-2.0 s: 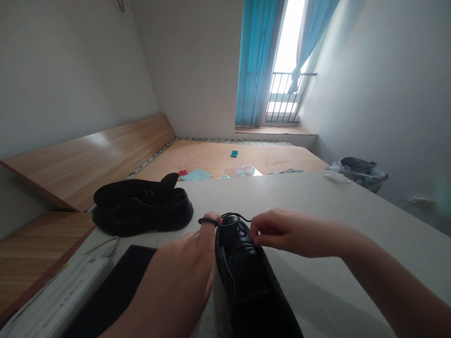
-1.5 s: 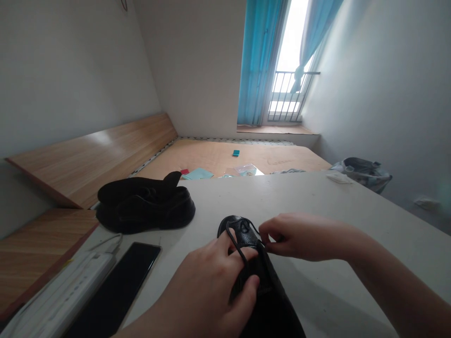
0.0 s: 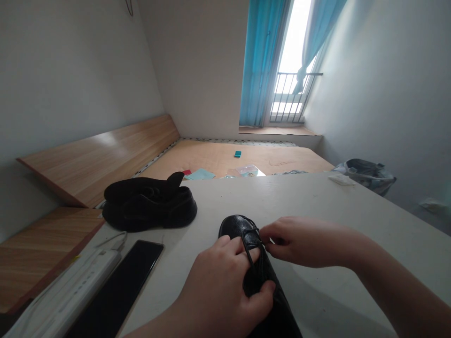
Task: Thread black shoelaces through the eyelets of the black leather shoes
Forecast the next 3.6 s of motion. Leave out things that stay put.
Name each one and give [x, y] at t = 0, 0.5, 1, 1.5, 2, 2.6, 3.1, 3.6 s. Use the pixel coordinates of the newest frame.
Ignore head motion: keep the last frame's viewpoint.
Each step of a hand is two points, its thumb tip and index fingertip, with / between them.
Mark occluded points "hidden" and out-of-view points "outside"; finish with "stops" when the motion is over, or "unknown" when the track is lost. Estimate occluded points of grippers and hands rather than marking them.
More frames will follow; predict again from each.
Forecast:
black leather shoe: [264, 280] [263, 280] [263, 280] [263, 279] [266, 283] [268, 283] [262, 286] [266, 291]
left hand: [269, 284]/[267, 263] [269, 284]/[265, 265] [268, 284]/[264, 264] [266, 280]/[252, 290] [256, 274]/[252, 285] [257, 274]/[249, 281] [252, 254]/[263, 255] [258, 252]/[261, 255]
right hand: [269, 246]/[274, 256] [274, 249]/[276, 259] [278, 251]/[281, 265] [274, 249]/[278, 257] [274, 257]/[277, 266] [272, 251]/[274, 262] [273, 252]/[273, 261] [268, 259]/[272, 254]

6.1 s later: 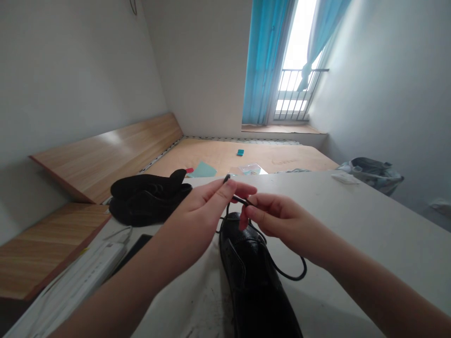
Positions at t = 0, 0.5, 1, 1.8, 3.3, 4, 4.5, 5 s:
black shoelace: [257, 230] [248, 232] [244, 235] [234, 242] [253, 230] [272, 258] [273, 260] [281, 232]
left hand: [234, 179]/[249, 193] [229, 225]/[233, 237] [216, 244]/[213, 259] [218, 245]/[225, 242] [238, 230]/[239, 244] [249, 199]/[256, 202] [268, 217]/[286, 223] [247, 217]/[250, 203]
right hand: [238, 213]/[242, 227] [238, 235]/[241, 238] [241, 241]/[239, 245] [237, 249]/[231, 249] [244, 211]/[247, 220] [259, 195]/[263, 220] [249, 224]/[262, 251] [292, 183]/[292, 193]

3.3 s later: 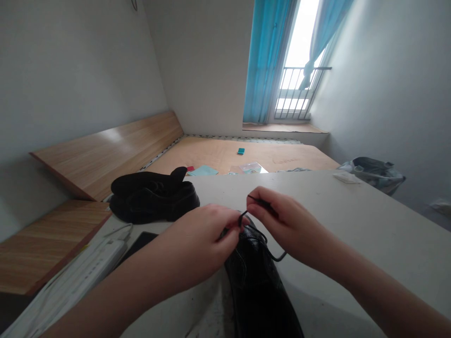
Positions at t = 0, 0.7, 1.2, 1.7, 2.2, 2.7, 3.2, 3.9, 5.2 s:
black shoelace: [255, 228] [275, 257] [276, 259] [283, 231] [291, 267] [303, 260] [321, 250] [291, 205] [252, 240]
black leather shoe: [258, 280] [258, 280] [258, 280] [258, 280] [261, 287] [265, 295] [267, 300] [283, 307] [262, 287]
left hand: [239, 229]/[240, 243] [252, 197]/[258, 200] [271, 215]/[290, 221] [248, 216]/[252, 201] [258, 262]/[254, 229] [266, 276]/[254, 236] [275, 263]/[256, 238] [285, 261]/[283, 225] [190, 164]/[199, 170]
right hand: [246, 209]/[248, 218] [262, 193]/[265, 218] [252, 222]/[264, 250] [294, 182]/[294, 192] [372, 301]/outside unknown

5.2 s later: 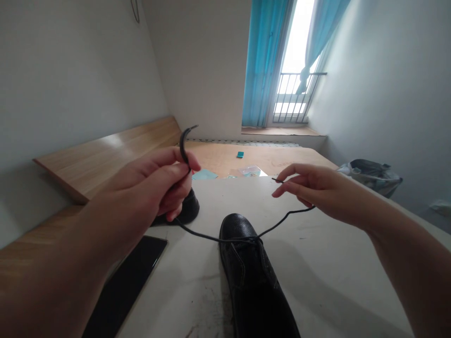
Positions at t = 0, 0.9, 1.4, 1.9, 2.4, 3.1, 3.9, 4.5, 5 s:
black shoelace: [247, 239] [230, 239] [222, 253] [222, 256] [225, 253] [233, 248] [233, 249] [250, 236] [264, 246]
black leather shoe: [254, 280] [253, 285] [252, 288] [252, 288] [253, 287] [254, 286] [254, 286] [256, 280] [266, 293]
left hand: [189, 170]/[197, 175] [223, 234]/[204, 254] [208, 256]/[200, 271] [209, 258]/[202, 272] [213, 258]/[204, 274] [225, 254]/[219, 270] [224, 252]/[220, 269] [241, 207]/[246, 205] [270, 260]/[260, 270]
right hand: [280, 184]/[276, 187] [238, 258]/[229, 244] [241, 258]/[233, 252] [240, 257]/[231, 252] [240, 256]/[231, 253] [248, 260]/[237, 249] [241, 255]/[238, 258] [252, 226]/[272, 241] [280, 256]/[282, 271]

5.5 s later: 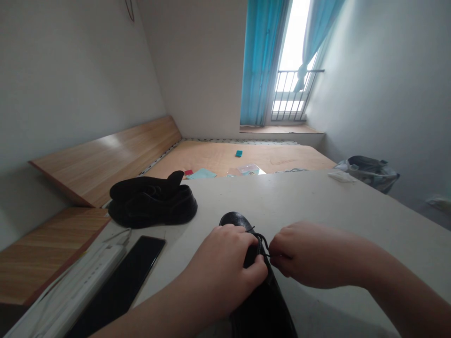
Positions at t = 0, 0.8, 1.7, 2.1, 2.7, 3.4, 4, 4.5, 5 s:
black shoelace: [263, 246] [259, 239] [264, 249] [256, 233] [258, 232] [259, 232] [272, 244] [259, 264] [267, 223]
black leather shoe: [262, 291] [262, 285] [254, 288] [254, 288] [254, 288] [253, 284] [259, 291] [254, 275] [257, 278]
left hand: [262, 258]/[261, 257] [261, 254]/[261, 259] [253, 217]/[252, 229] [228, 199]/[236, 160] [253, 210]/[261, 230] [267, 238]/[271, 250] [267, 279]/[270, 242] [262, 280]/[260, 240] [267, 290]/[261, 249]
right hand: [282, 258]/[291, 276] [276, 249]/[284, 266] [249, 218]/[257, 234] [255, 195]/[255, 202] [250, 202]/[245, 196] [283, 177]/[286, 189] [269, 218]/[282, 243] unknown

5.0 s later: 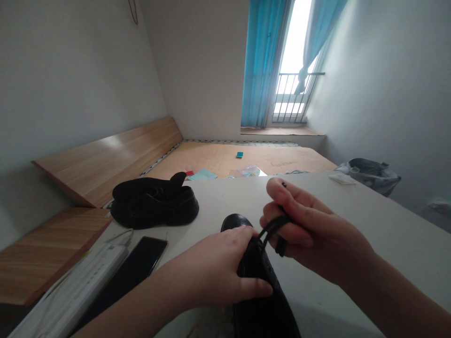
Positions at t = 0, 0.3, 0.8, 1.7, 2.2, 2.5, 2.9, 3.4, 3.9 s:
black shoelace: [273, 225] [268, 211] [269, 212] [254, 241] [247, 244] stops
left hand: [271, 292]/[264, 251] [255, 234]/[248, 248] [271, 229]/[262, 251] [229, 198]/[234, 212] [228, 262]/[221, 278] [239, 269]/[223, 289] [233, 262]/[231, 283] [233, 265]/[226, 293] [238, 257]/[228, 277]
right hand: [275, 193]/[280, 208] [276, 180]/[276, 190] [272, 183]/[269, 190] [277, 187]/[274, 190] [275, 256]/[276, 270] [279, 255]/[280, 269] [280, 256]/[280, 270] [282, 257]/[277, 270] [277, 255]/[275, 269]

